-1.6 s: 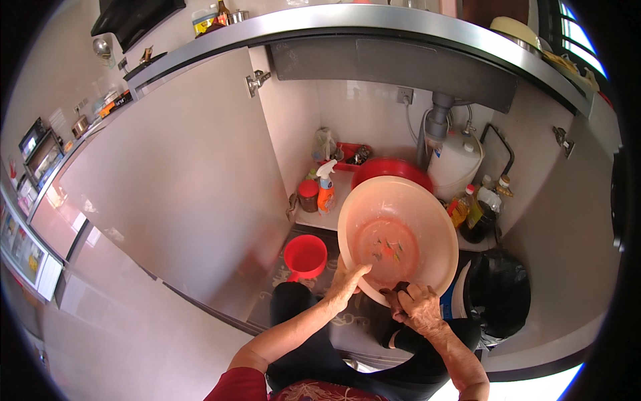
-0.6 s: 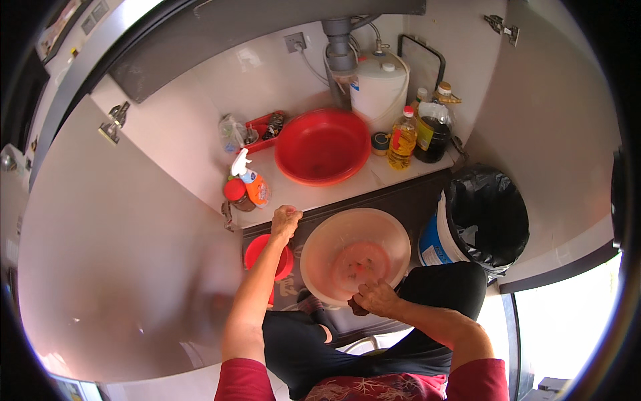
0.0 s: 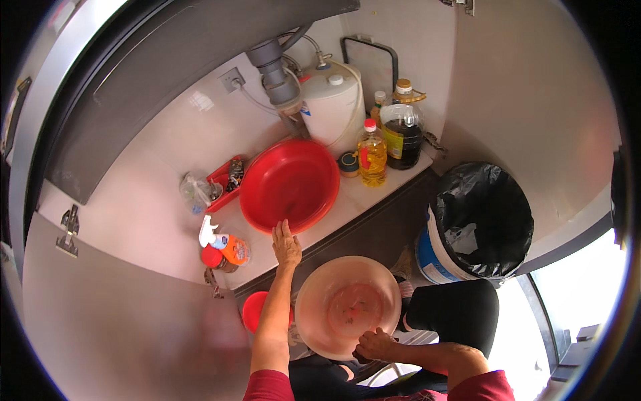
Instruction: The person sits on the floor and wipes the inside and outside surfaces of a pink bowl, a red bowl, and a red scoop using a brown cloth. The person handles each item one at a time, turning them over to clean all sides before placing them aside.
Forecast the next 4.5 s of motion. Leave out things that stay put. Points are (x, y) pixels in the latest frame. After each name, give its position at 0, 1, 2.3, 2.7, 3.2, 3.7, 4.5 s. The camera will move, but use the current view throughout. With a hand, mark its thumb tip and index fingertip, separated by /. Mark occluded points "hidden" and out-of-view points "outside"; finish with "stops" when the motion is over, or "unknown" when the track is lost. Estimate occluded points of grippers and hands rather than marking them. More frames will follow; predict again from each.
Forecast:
translucent dark red basin: (289, 186) (294, 198) (293, 198) (299, 233) (372, 374) outside outside
brown cloth: (362, 355) (367, 354) (345, 331) (333, 291) (313, 389) (395, 356) (281, 356)
left hand: (296, 237)/(286, 220) (306, 242)/(293, 236) (268, 230)/(254, 228) (249, 272)/(238, 273) (263, 385)/(247, 388) outside (272, 398)/outside
right hand: (363, 351)/(366, 347) (371, 352)/(373, 349) (346, 332)/(347, 321) (325, 308)/(330, 288) outside/(312, 400) (416, 378)/(413, 360) (318, 372)/(295, 357)

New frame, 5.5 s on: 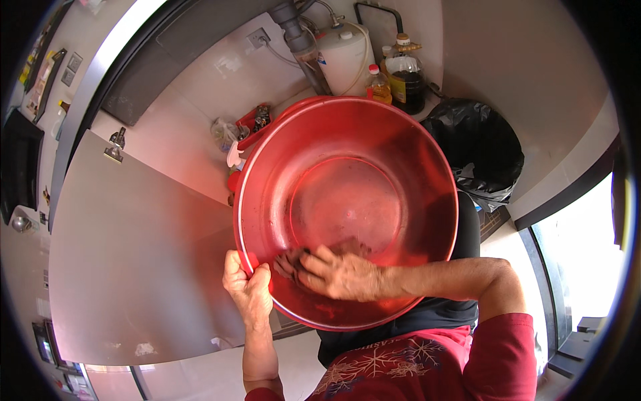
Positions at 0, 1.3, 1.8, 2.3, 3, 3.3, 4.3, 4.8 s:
translucent dark red basin: (346, 212) (349, 211) (347, 205) (353, 203) (354, 203) (347, 204) (346, 202) (350, 199)
brown cloth: (292, 263) (343, 178) (343, 133) (414, 237) (334, 112) (268, 153) (259, 239) (301, 138)
left hand: (264, 265)/(252, 268) (265, 261)/(257, 265) (260, 264)/(251, 272) (261, 256)/(253, 265) (265, 256)/(252, 261) (259, 260)/(247, 266) (262, 247)/(253, 265) (270, 245)/(258, 260)
right hand: (323, 278)/(306, 264) (364, 196)/(357, 178) (371, 143)/(361, 133) (421, 255)/(419, 244) (347, 128)/(334, 115) (283, 160)/(270, 151) (283, 249)/(265, 231) (300, 166)/(298, 124)

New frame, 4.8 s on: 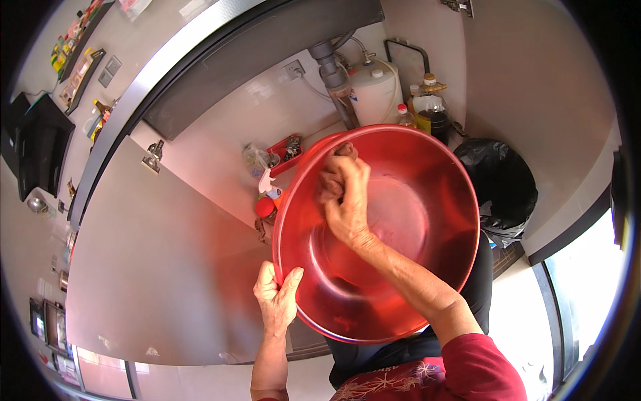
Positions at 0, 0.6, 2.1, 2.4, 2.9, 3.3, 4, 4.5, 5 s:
translucent dark red basin: (376, 233) (368, 237) (370, 238) (369, 241) (372, 238) (373, 239) (404, 248) (399, 234) (391, 271)
brown cloth: (335, 174) (332, 332) (312, 307) (374, 317) (441, 163) (445, 163) (513, 276) (391, 277) (398, 173)
left hand: (299, 268)/(287, 281) (283, 268)/(276, 290) (283, 266)/(275, 283) (282, 273)/(273, 285) (286, 274)/(276, 282) (281, 262)/(271, 272) (393, 175)/(405, 142) (379, 273)/(387, 249) (365, 331)/(368, 284)
right hand: (332, 200)/(334, 162) (353, 339)/(327, 337) (321, 344)/(317, 309) (378, 344)/(374, 319) (438, 172)/(446, 147) (447, 167)/(445, 159) (489, 277)/(527, 251) (386, 315)/(398, 274) (400, 173)/(388, 162)

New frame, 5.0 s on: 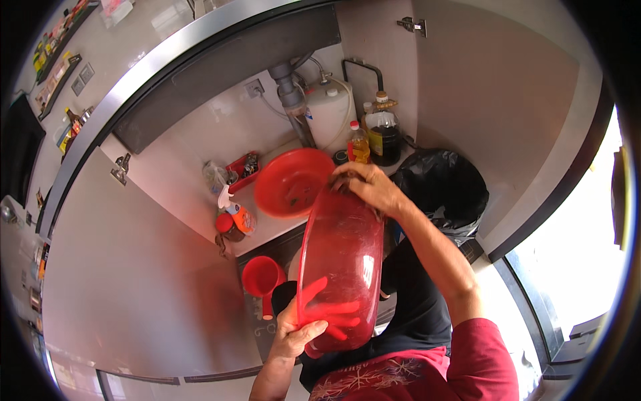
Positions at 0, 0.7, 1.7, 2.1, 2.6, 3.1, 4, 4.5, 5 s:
translucent dark red basin: (340, 269) (283, 269) (277, 275) (273, 273) (261, 273) (254, 259) (249, 263) (257, 242) (295, 255)
brown cloth: (343, 182) (319, 196) (304, 193) (282, 288) (315, 225) (228, 285) (322, 226) (272, 298) (257, 178)
left hand: (323, 325)/(320, 283) (229, 330)/(230, 290) (211, 332)/(217, 301) (208, 318)/(223, 289) (206, 315)/(212, 288) (209, 300)/(211, 265) (182, 314)/(184, 289) (219, 296)/(218, 267) (260, 336)/(250, 289)
right hand: (344, 182)/(333, 173) (326, 209)/(324, 183) (316, 196)/(305, 191) (302, 309)/(289, 292) (324, 235)/(322, 219) (243, 306)/(225, 283) (325, 231)/(316, 230) (297, 320)/(286, 300) (277, 178)/(266, 169)

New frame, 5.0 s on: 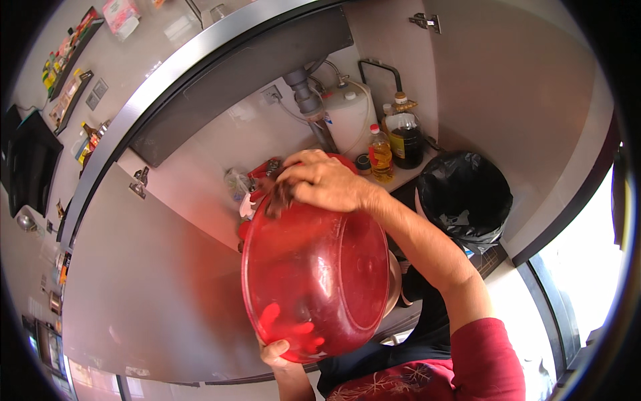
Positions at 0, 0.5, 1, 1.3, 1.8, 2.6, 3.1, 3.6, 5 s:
translucent dark red basin: (317, 269) (306, 260) (322, 267) (321, 256) (345, 267) (338, 270) (347, 278) (349, 280) (356, 280)
orange-red basin with fruit print: (343, 164) (343, 164) (343, 164) (343, 164) (343, 164) (343, 164) (343, 164) (343, 164) (315, 175)
brown cloth: (276, 192) (363, 226) (323, 220) (355, 195) (406, 218) (401, 237) (367, 216) (366, 228) (364, 232)
left hand: (278, 347)/(271, 302) (238, 329)/(239, 296) (320, 307)/(305, 273) (377, 286)/(363, 260) (306, 279)/(269, 272) (306, 300)/(297, 293) (316, 306)/(307, 297) (319, 307)/(316, 304) (319, 209)/(321, 211)
right hand: (297, 192)/(286, 182) (374, 234)/(362, 233) (331, 247)/(332, 217) (341, 233)/(354, 192) (400, 231)/(395, 216) (399, 247)/(407, 230) (369, 223)/(369, 207) (362, 240)/(361, 223) (365, 244)/(364, 225)

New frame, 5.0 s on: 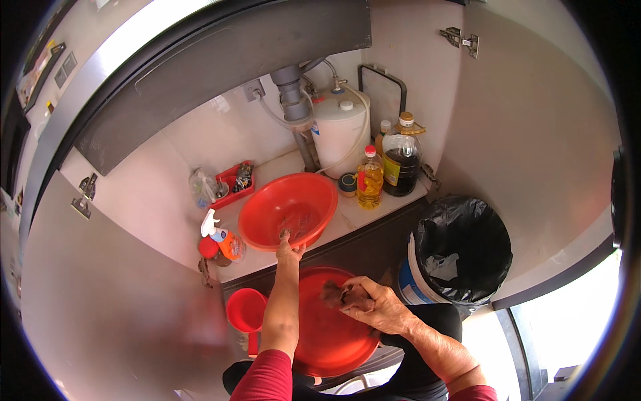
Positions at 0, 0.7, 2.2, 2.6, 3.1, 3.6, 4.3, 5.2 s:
orange-red basin with fruit print: (288, 212) (299, 241) (346, 363) (349, 360) (348, 371) (339, 368) stops
brown cloth: (346, 297) (312, 310) (349, 247) (307, 320) (367, 271) (311, 323) (317, 327) (249, 300)
left hand: (286, 231)/(288, 232) (291, 298)/(286, 283) (314, 379)/(312, 357) (314, 380)/(311, 358) (317, 380)/(313, 360) (316, 381)/(309, 359) (317, 378)/(313, 359) (318, 374)/(313, 368)
right hand: (345, 312)/(345, 287) (317, 325)/(313, 306) (355, 256)/(358, 232) (306, 340)/(297, 328) (362, 286)/(360, 268) (334, 349)/(316, 333) (340, 346)/(321, 335) (260, 325)/(235, 316)

